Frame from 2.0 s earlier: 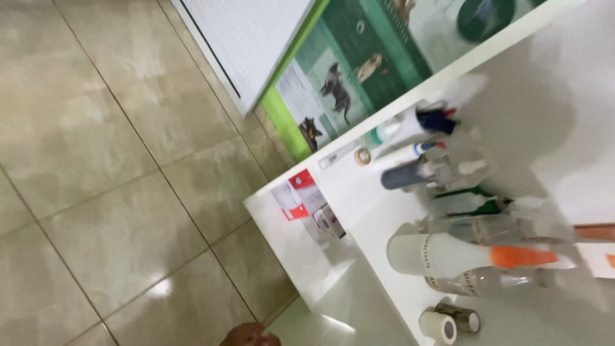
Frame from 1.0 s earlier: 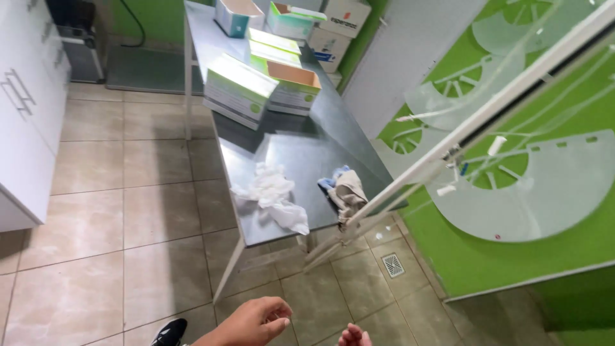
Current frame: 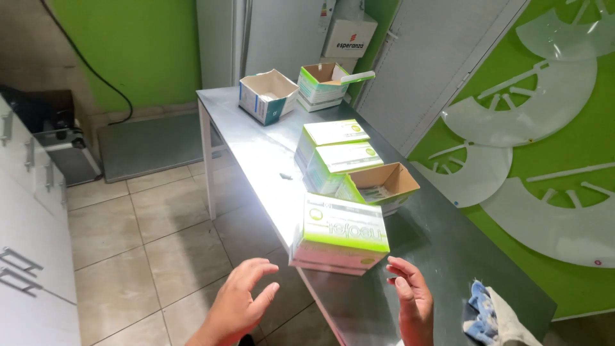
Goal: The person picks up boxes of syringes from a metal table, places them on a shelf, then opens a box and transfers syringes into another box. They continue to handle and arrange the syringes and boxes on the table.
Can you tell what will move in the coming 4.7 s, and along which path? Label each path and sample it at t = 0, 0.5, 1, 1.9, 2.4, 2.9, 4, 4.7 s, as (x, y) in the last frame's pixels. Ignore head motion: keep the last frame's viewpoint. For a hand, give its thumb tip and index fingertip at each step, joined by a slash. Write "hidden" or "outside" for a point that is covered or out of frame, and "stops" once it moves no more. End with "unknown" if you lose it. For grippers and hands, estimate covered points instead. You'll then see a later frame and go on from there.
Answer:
green and white Neojet needle box: (332, 137) (332, 137) (331, 134) (325, 94) (303, 90) (303, 102) (307, 117) (304, 95)
left hand: (274, 287)/(277, 272) (297, 152)/(304, 132) (311, 150)/(319, 123) (304, 97)/(300, 73) (281, 92)/(276, 66) (286, 105)/(280, 78) (289, 124)/(286, 98) (276, 75)/(289, 78)
right hand: (400, 281)/(391, 263) (367, 205)/(367, 203) (330, 202)/(343, 198) (315, 162)/(330, 164) (319, 139)/(347, 148) (311, 137)/(334, 135) (307, 135)/(328, 127) (304, 138)/(340, 145)

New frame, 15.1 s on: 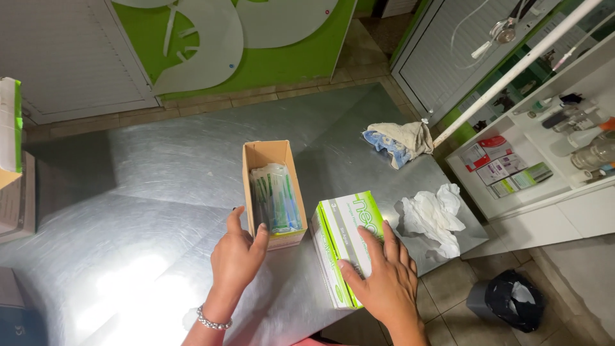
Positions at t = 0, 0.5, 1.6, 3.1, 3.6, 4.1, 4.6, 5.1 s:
wide Neojet syringe box: (351, 247) (357, 244) (386, 240) (388, 238) (379, 240) (383, 248) stops
left hand: (261, 227)/(241, 211) (251, 231)/(243, 214) (373, 268)/(379, 257) (340, 219)/(344, 183) (347, 226)/(329, 243) (349, 256)/(333, 282) (361, 259)/(328, 263) (362, 241)/(343, 205)
right hand: (344, 264)/(362, 229) (368, 277)/(364, 227) (404, 276)/(406, 211) (459, 203)/(474, 176) (423, 220)/(450, 204) (408, 203)/(433, 228) (409, 227)/(416, 200) (383, 219)/(391, 224)

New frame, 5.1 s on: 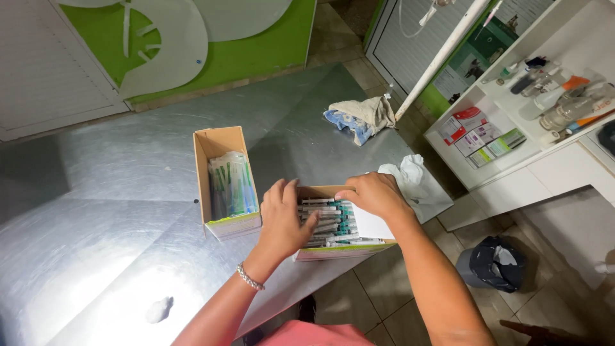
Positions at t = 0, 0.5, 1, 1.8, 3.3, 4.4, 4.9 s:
wide Neojet syringe box: (341, 223) (345, 218) (334, 220) (339, 216) (325, 202) (329, 198) (332, 197)
left hand: (315, 215)/(294, 182) (315, 198)/(308, 187) (329, 215)/(309, 186) (304, 201)/(296, 196) (298, 188)/(286, 169) (312, 225)/(282, 190) (325, 223)/(291, 187)
right hand: (338, 193)/(348, 197) (347, 187)/(363, 189) (354, 188)/(356, 194) (392, 163)/(371, 170) (352, 187)/(363, 179) (374, 186)/(366, 174) (375, 178)/(381, 171)

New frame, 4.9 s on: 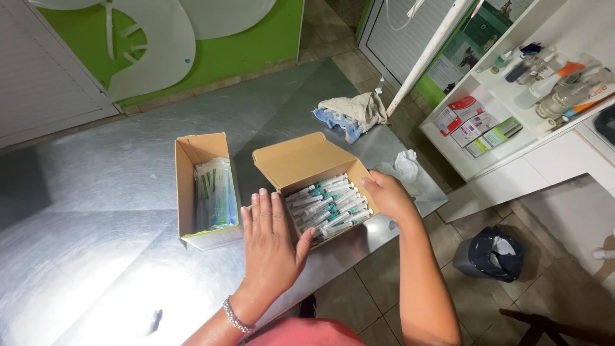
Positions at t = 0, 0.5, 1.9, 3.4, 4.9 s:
wide Neojet syringe box: (320, 202) (315, 204) (317, 216) (321, 218) (323, 218)
left hand: (312, 230)/(276, 195) (288, 228)/(257, 180) (343, 186)/(342, 167) (354, 178)/(359, 180) (352, 178)/(357, 178)
right hand: (365, 179)/(372, 171) (356, 184)/(357, 186) (366, 171)/(363, 164) (371, 183)/(368, 180) (367, 201)/(371, 194)

